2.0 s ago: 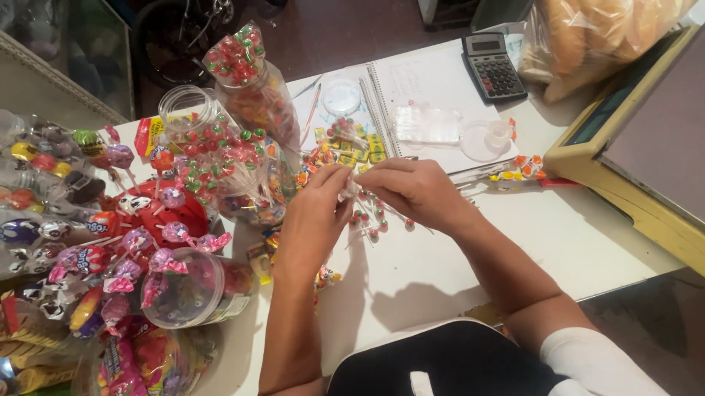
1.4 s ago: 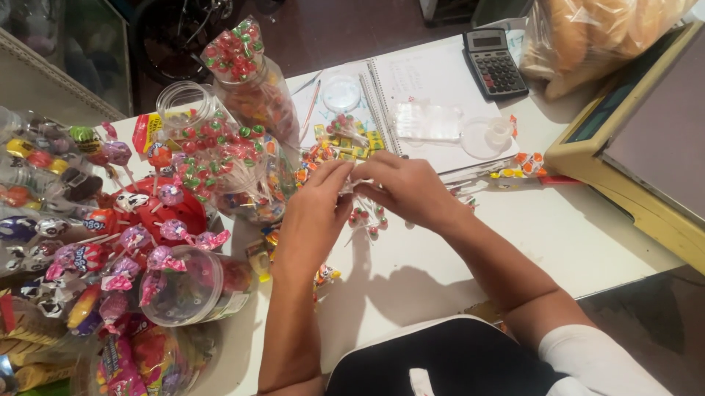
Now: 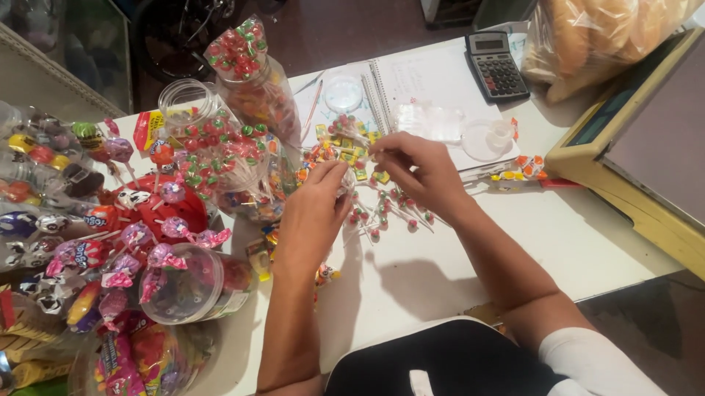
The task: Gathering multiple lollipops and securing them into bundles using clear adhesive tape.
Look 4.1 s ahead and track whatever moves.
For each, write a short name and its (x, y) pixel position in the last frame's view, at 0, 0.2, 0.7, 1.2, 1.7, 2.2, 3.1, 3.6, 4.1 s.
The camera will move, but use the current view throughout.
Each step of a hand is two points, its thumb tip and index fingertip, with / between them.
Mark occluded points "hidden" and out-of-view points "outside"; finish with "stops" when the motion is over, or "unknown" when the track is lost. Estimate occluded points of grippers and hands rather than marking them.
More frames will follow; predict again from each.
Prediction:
right hand: (380, 157)/(370, 145) (375, 178)/(365, 173) (371, 181)/(361, 181) (362, 185)/(355, 187) (361, 182)/(363, 186) (359, 186)/(364, 189) (358, 192)/(359, 185) (359, 185)/(358, 181) (371, 199)/(367, 192)

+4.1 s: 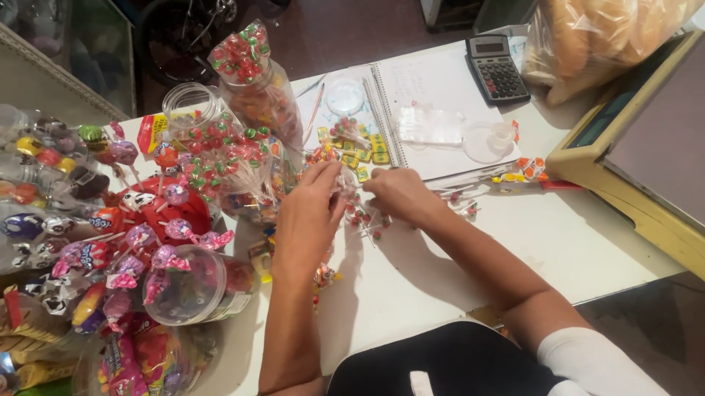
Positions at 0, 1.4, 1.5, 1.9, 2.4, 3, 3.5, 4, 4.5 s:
left hand: (339, 198)/(341, 165) (345, 199)/(349, 167) (351, 202)/(352, 169) (357, 202)/(360, 171) (356, 201)/(363, 170) (349, 197)/(359, 164) (353, 197)/(356, 165) (339, 194)/(341, 160) (343, 196)/(347, 163)
right hand: (372, 201)/(369, 194) (376, 189)/(364, 178) (375, 189)/(366, 183) (365, 188)/(363, 184) (363, 192)/(359, 190) (361, 183)/(355, 183) (361, 187)/(347, 179) (373, 207)/(370, 203) (378, 213)/(370, 206)

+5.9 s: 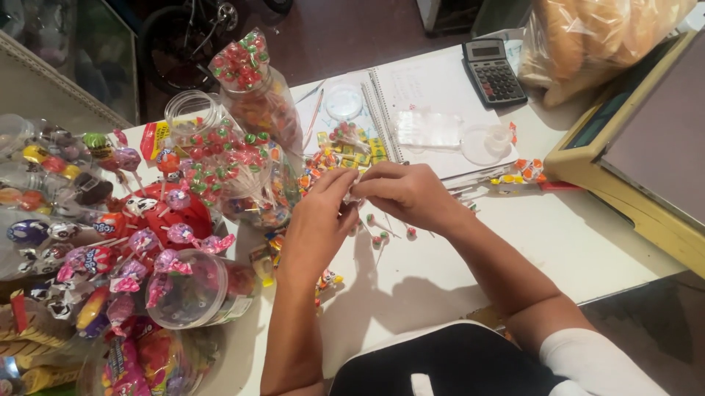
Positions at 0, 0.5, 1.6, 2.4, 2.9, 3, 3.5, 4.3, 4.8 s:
bunch of red and green lollipops in clear wrap: (351, 197) (354, 197) (365, 204) (363, 194) (373, 195) (375, 196) (370, 184) (378, 187) (400, 215)
left hand: (354, 205)/(358, 173) (355, 202)/(361, 174) (362, 201)/(370, 193) (358, 194)/(362, 170) (381, 201)/(379, 170) (378, 199)/(380, 173) (377, 194)/(365, 153) (378, 196)/(365, 188) (403, 228)/(395, 217)
right hand: (367, 194)/(352, 193) (367, 197)/(361, 194) (373, 200)/(371, 198) (370, 208)/(358, 180) (363, 206)/(356, 183) (363, 206)/(357, 186) (376, 186)/(371, 175) (371, 198)/(361, 177) (404, 230)/(401, 192)

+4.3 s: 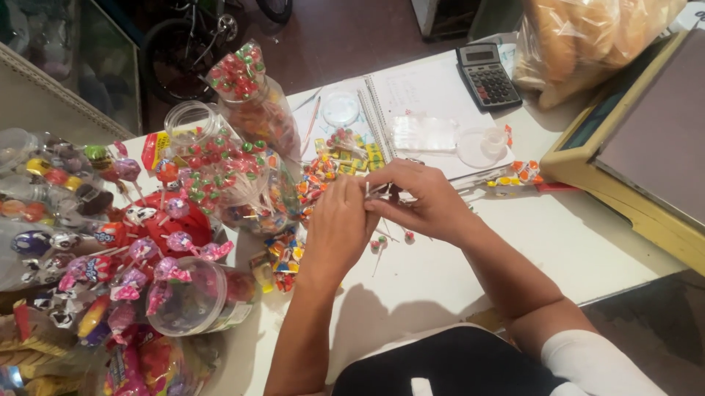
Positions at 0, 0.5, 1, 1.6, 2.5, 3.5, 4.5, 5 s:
bunch of red and green lollipops in clear wrap: (374, 192) (397, 220) (448, 239) (432, 243) (433, 239) (419, 146) (359, 155) (358, 157)
roll of clear adhesive tape: (493, 143) (493, 143) (493, 143) (499, 140) hidden (518, 191) (451, 129) (427, 129)
left hand: (375, 201)/(362, 193) (401, 233)/(393, 222) (450, 261)/(439, 256) (438, 243)/(442, 257) (445, 239)/(447, 256) (436, 138)/(446, 160) (405, 135)/(386, 162) (404, 131)/(383, 159)
right hand: (368, 204)/(357, 183) (400, 235)/(396, 197) (464, 253)/(443, 248) (500, 146)/(501, 145) (412, 321)/(387, 324) (524, 207)/(521, 175) (426, 131)/(422, 134) (433, 143)/(422, 144)

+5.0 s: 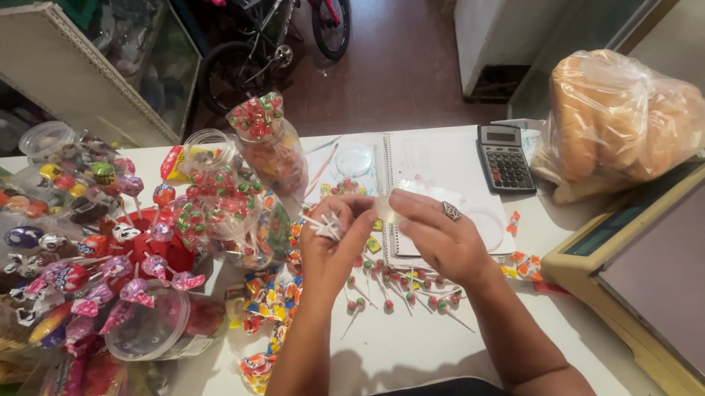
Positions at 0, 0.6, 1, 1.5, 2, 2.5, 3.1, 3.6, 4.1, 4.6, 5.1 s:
bunch of red and green lollipops in clear wrap: (328, 227) (333, 231) (344, 239) (347, 244) (350, 224) (379, 223) (385, 224) (383, 235) (399, 248) (415, 274) (435, 288)
roll of clear adhesive tape: (405, 211) (392, 209) (402, 217) (428, 214) (439, 215) (418, 232) (421, 223) (418, 227) (424, 231) (429, 242) (421, 237)
left hand: (378, 211)/(353, 233) (374, 209)/(354, 236) (378, 210)/(360, 240) (387, 220)/(365, 249) (378, 209)/(385, 221) (372, 194)/(401, 215) (398, 222)/(403, 215) (382, 239)/(398, 217) (387, 244)/(394, 228) (395, 265)/(401, 248) (408, 281)/(414, 268)
right hand: (405, 229)/(394, 227) (406, 218)/(392, 208) (404, 230)/(391, 227) (403, 215)/(401, 200) (416, 215)/(417, 214) (392, 247)/(391, 238) (394, 237)/(398, 229) (395, 242)/(393, 231) (402, 254)/(417, 231) (422, 266)/(437, 251) (424, 258)/(431, 247)

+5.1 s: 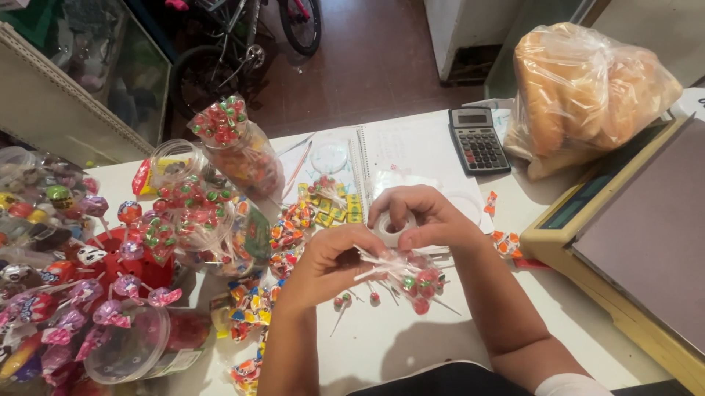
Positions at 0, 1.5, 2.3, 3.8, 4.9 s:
bunch of red and green lollipops in clear wrap: (410, 275) (396, 257) (396, 246) (345, 184) (413, 262)
roll of clear adhesive tape: (394, 227) (385, 226) hidden (360, 238) (399, 192)
left hand: (383, 271)/(388, 258) (381, 253)/(386, 236) (375, 252)/(376, 246) (327, 197)/(317, 195) (389, 257)/(393, 249)
right hand: (398, 247)/(405, 235) (381, 224)/(389, 226) (363, 232)/(369, 240) (342, 241)/(338, 241) (379, 220)/(381, 199)

